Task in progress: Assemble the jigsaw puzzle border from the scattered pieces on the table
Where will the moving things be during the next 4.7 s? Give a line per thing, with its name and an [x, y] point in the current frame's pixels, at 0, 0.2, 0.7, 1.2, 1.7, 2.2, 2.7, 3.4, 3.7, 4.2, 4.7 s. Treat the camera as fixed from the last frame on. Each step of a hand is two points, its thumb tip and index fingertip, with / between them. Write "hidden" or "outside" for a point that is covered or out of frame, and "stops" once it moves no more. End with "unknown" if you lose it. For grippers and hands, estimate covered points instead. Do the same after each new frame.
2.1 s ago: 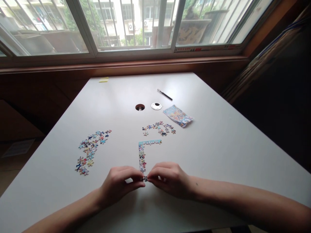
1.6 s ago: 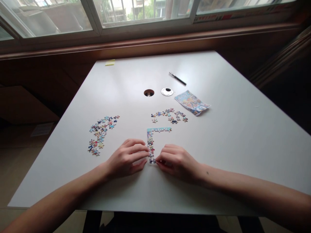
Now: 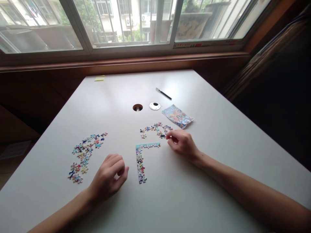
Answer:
pink patterned puzzle piece: hidden hidden hidden hidden hidden hidden [158, 129] [153, 136] stops
right hand: [172, 138]/[168, 140] [170, 143]/[168, 146] [168, 144]/[163, 145] [169, 125]/[168, 122] [160, 130]/[158, 126] [161, 129]/[158, 127] [160, 129]/[159, 131] [154, 134]/[153, 135] [159, 128]/[156, 127] [161, 129]/[158, 128] [166, 124]/[164, 126]

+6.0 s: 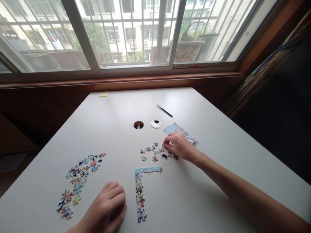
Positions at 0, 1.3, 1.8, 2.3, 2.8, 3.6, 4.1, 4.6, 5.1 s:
black and white puzzle piece: [165, 156] [165, 156] [165, 156] [164, 157] [162, 159] [160, 162] stops
right hand: [165, 144]/[165, 146] [167, 151]/[166, 151] [178, 158]/[178, 157] [169, 149]/[169, 150] [162, 150]/[161, 152] [175, 147]/[174, 147] [167, 146]/[167, 147] [162, 147]/[156, 149] [157, 159]/[148, 154]

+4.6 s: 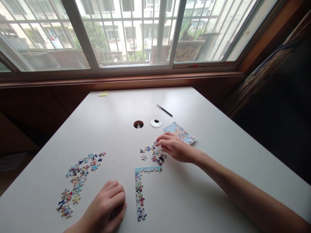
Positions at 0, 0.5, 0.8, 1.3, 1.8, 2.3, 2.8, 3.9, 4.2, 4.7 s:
right hand: [162, 147]/[156, 149] [156, 158]/[148, 154] [163, 146]/[160, 147] [161, 162]/[159, 161] [165, 157]/[163, 161] [160, 156]/[154, 160] [157, 159]/[148, 156] [164, 148]/[156, 144] [169, 145]/[161, 141] [173, 145]/[164, 144]

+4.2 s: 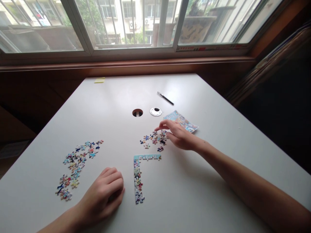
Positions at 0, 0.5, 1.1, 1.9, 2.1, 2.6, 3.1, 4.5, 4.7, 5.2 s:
blue and orange edge puzzle piece: [146, 138] [146, 138] [146, 138] [146, 138] [146, 138] [145, 138] hidden [143, 200] [144, 210] [142, 212]
left hand: [121, 187]/[117, 196] [121, 187]/[117, 196] [121, 187]/[117, 196] [121, 187]/[119, 196] [122, 187]/[120, 196] [122, 188]/[118, 196] [122, 189]/[117, 198] [134, 207]/[135, 194] [135, 206]/[138, 176] [135, 203]/[138, 169]
right hand: [170, 133]/[161, 129] [174, 133]/[164, 132] [175, 134]/[169, 137] [165, 134]/[162, 135] [160, 135]/[158, 136] [146, 135]/[146, 137] [149, 131]/[144, 132] [147, 205]/[142, 202] [151, 212]/[147, 216] [154, 219]/[142, 216]

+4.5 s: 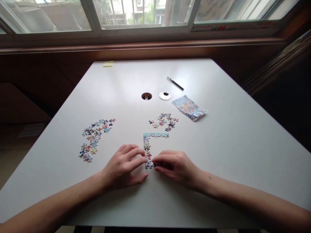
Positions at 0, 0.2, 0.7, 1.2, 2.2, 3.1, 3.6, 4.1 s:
blue and orange edge puzzle piece: [153, 164] [154, 172] [152, 173] [155, 178] [154, 176] [150, 171] [149, 169] [150, 167]
left hand: [145, 170]/[146, 161] [146, 170]/[148, 148] [145, 168]/[149, 143] [141, 165]/[149, 142] [145, 190]/[152, 190] [146, 171]/[147, 171] stops
right hand: [156, 169]/[152, 167] [160, 174]/[156, 178] [162, 179]/[152, 176] [162, 178]/[160, 184] [159, 176]/[161, 180] [158, 174]/[152, 170] stops

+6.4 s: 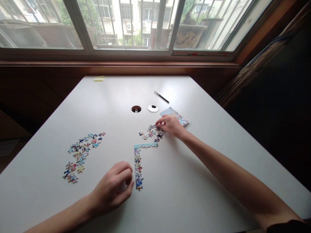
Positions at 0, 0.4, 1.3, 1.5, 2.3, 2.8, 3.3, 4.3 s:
dark blue corner puzzle piece: [156, 126] [154, 133] [137, 191] [138, 190] [140, 191] stops
left hand: [130, 180]/[127, 187] [130, 181]/[128, 186] [136, 191]/[139, 190] [136, 191]/[139, 191] [134, 192]/[137, 195] [138, 187]/[140, 159] [137, 178]/[141, 153] [139, 193]/[143, 161]
right hand: [157, 125]/[155, 126] [155, 135]/[153, 135] [146, 191]/[142, 195] [146, 190]/[144, 196] [148, 192]/[146, 196] [160, 147]/[157, 145] [163, 147]/[163, 149] [162, 151]/[158, 148]

